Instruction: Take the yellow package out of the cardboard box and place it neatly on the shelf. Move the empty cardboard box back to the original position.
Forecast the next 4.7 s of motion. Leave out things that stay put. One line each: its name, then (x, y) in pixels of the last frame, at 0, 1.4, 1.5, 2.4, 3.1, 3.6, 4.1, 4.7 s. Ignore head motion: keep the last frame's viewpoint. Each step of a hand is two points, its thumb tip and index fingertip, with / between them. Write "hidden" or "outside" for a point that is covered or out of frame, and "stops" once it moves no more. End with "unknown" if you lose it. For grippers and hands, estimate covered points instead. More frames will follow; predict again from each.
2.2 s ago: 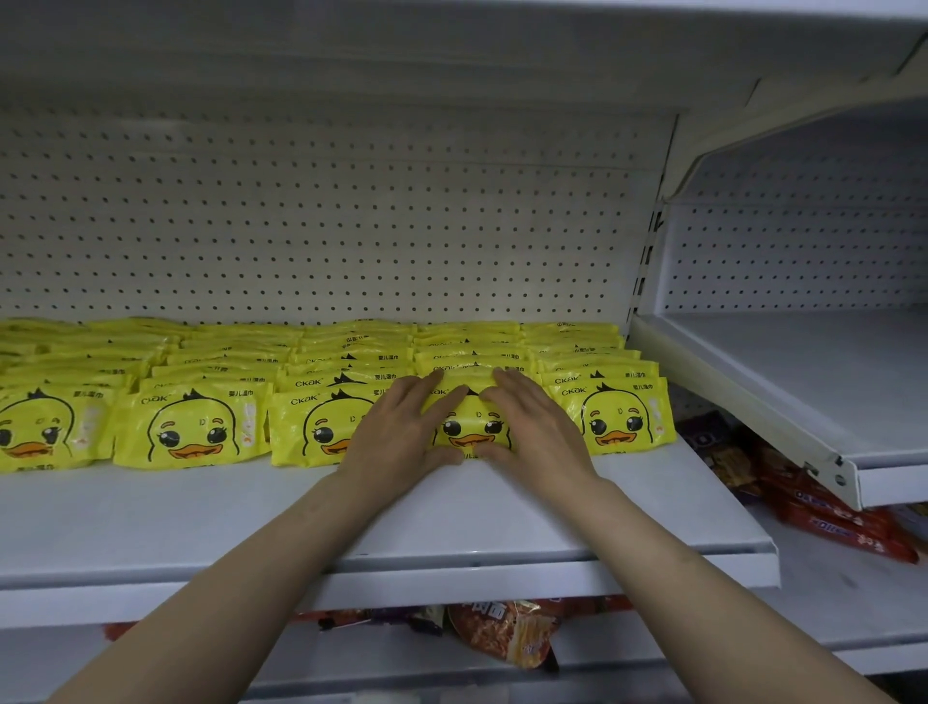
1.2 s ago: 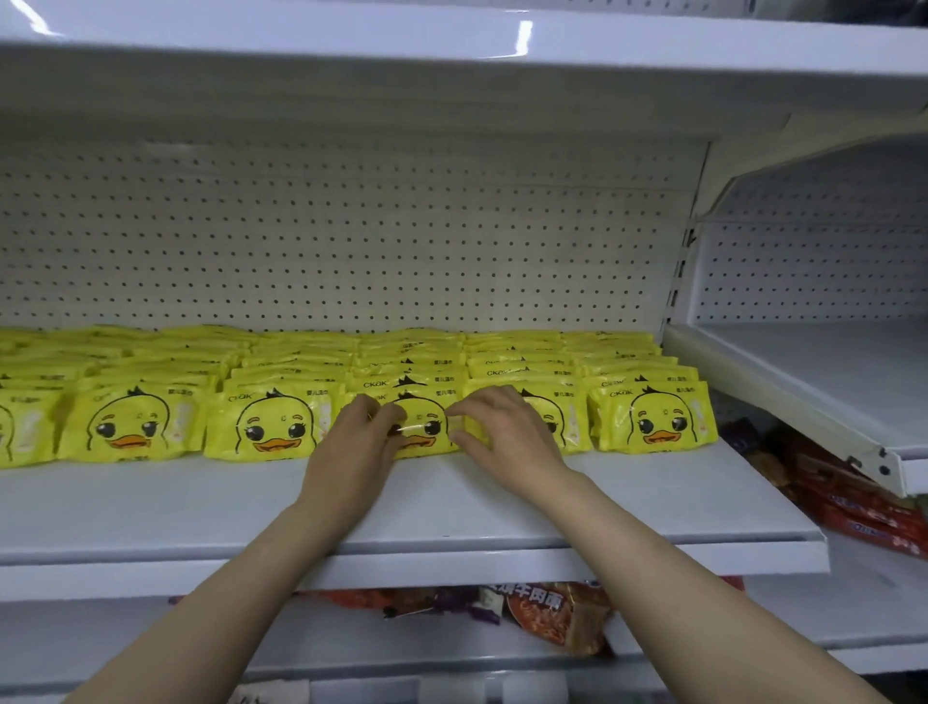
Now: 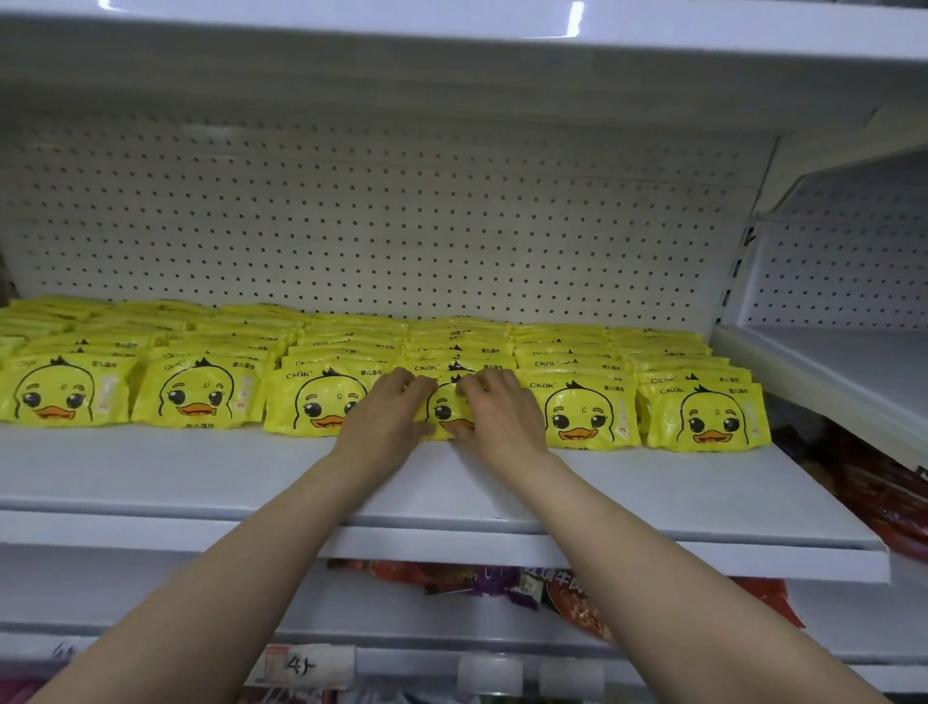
left hand: (429, 426)/(431, 385) (305, 424)/(295, 370) (282, 415)/(267, 368) unknown
right hand: (448, 423)/(462, 388) (343, 412)/(347, 370) (337, 406)/(338, 363) outside outside outside outside outside

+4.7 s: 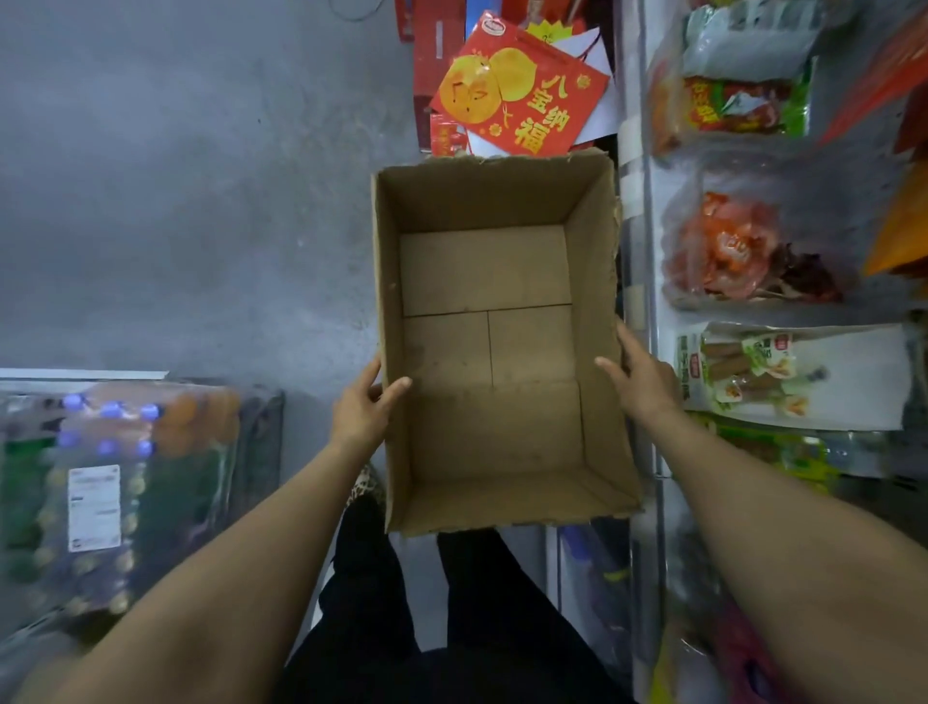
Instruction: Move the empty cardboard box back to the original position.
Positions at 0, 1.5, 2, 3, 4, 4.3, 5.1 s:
open brown cardboard box: (497, 348) (268, 307) (147, 147) outside outside outside outside
left hand: (407, 379)/(380, 351) (50, 350)/(63, 340) outside outside outside outside outside
right hand: (598, 359)/(617, 319) (337, 290)/(340, 231) (196, 67)/outside outside outside outside outside

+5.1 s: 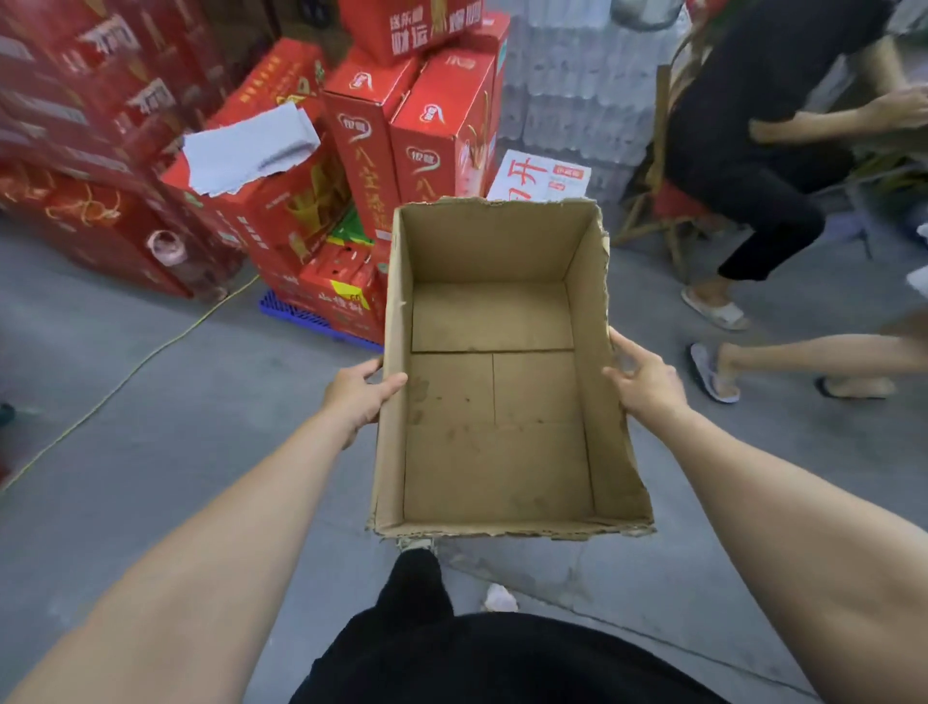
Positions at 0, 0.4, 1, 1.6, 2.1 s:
open brown cardboard box: (502, 373) (516, 275) (556, 184) (549, 162) (551, 156)
left hand: (406, 373)/(381, 358) (441, 256)/(423, 255) (490, 178)/(476, 178) (494, 166)/(472, 156) (497, 151)/(473, 151)
right hand: (606, 366)/(608, 325) (608, 289)/(619, 260) (628, 198)/(635, 175) (613, 181)/(620, 157) (606, 177)/(628, 167)

